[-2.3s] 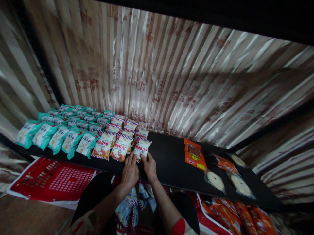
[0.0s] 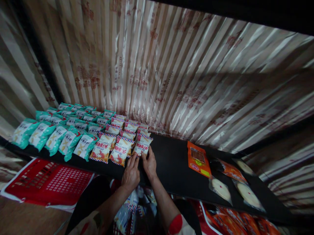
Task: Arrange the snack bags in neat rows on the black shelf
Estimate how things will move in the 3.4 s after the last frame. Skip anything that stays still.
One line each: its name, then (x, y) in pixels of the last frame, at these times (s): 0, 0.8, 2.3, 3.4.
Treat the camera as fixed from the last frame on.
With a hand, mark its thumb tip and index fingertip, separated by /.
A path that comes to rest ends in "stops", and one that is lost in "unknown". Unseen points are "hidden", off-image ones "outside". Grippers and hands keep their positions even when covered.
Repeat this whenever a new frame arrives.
left hand: (135, 169)/(140, 157) (136, 170)/(140, 161) (123, 220)/(123, 208) (122, 210)/(125, 201)
right hand: (144, 153)/(149, 146) (146, 160)/(149, 154) (126, 227)/(124, 214) (129, 228)/(130, 207)

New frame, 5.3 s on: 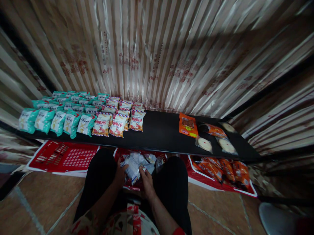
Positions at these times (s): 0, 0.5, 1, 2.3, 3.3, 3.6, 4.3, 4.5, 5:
white and red snack bag with striped edges: (132, 168) (134, 169) (136, 169) (134, 170) (134, 168) (135, 167) (140, 155) (138, 154) (137, 149)

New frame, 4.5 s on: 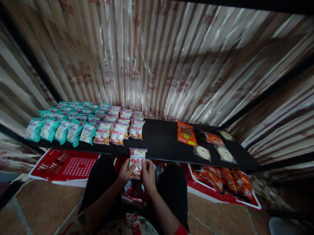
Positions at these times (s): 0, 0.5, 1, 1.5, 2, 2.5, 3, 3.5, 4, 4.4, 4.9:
white and red snack bag with striped edges: (137, 163) (137, 158) (140, 150) (139, 141) (137, 137) stops
left hand: (137, 163)/(136, 160) (135, 159)/(134, 155) (134, 158)/(134, 150) (131, 149)/(132, 142) (130, 154)/(133, 144) stops
right hand: (144, 161)/(143, 162) (139, 162)/(139, 159) (140, 155)/(142, 151) (139, 146)/(141, 142) (137, 142)/(139, 138) (136, 142)/(139, 137) stops

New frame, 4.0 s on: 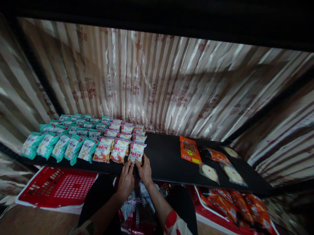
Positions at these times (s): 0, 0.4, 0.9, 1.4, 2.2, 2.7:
left hand: (130, 176)/(134, 163) (130, 175)/(134, 163) (131, 176)/(134, 163) (131, 182)/(135, 171) (126, 206)/(131, 199) (128, 202)/(132, 196)
right hand: (138, 161)/(142, 153) (138, 161)/(142, 154) (137, 159)/(142, 152) (142, 161)/(146, 155) (141, 192)/(139, 189) (150, 187)/(148, 184)

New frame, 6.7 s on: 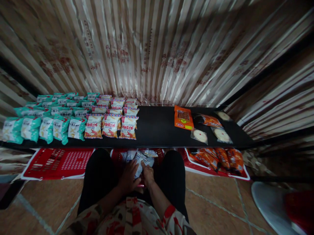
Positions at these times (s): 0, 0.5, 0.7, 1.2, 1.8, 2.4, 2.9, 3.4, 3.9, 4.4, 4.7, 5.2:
white and red snack bag with striped edges: (139, 165) (139, 166) (139, 166) (139, 167) (136, 168) (133, 170) (135, 168) (139, 165) (144, 162) (145, 159) (146, 155) (152, 149)
left hand: (139, 180)/(140, 165) (137, 182)/(140, 165) (135, 181)/(140, 165) (134, 177)/(139, 165) (134, 172)/(136, 164) (134, 166)/(135, 162) (137, 160)/(136, 162) (140, 158)/(135, 149) (144, 162)/(142, 160) (144, 160)/(144, 159) (144, 155)/(145, 153) (148, 147)/(148, 145)
right hand: (141, 161)/(142, 166) (142, 160)/(141, 166) (142, 160)/(141, 166) (143, 161)/(146, 159) (142, 162)/(138, 158) (139, 163)/(135, 166) (139, 163)/(138, 165) (147, 159)/(143, 161) (151, 157)/(146, 159) (154, 155)/(147, 156) (153, 156)/(148, 154) (153, 158)/(153, 146)

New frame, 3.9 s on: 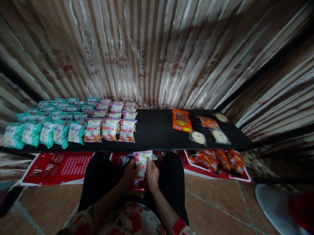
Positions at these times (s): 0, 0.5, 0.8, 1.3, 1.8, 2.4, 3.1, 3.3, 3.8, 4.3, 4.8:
white and red snack bag with striped edges: (142, 164) (144, 161) (145, 158) (151, 150) (156, 135) (152, 120) (148, 108) (146, 106) (144, 105) stops
left hand: (143, 164)/(141, 163) (142, 163)/(143, 161) (142, 158)/(143, 156) (146, 149)/(146, 148) (153, 142)/(151, 136) (148, 126)/(146, 123) (147, 117)/(144, 114) (146, 115)/(144, 112) (144, 114)/(142, 112) (145, 114)/(142, 112) (146, 117)/(145, 114)
right hand: (149, 159)/(144, 162) (153, 158)/(146, 159) (151, 158)/(147, 157) (151, 160)/(151, 149) (156, 143)/(156, 137) (155, 126)/(155, 122) (150, 115)/(150, 112) (148, 113)/(148, 110) (146, 110)/(148, 106) (144, 111)/(145, 106) (147, 113)/(148, 110)

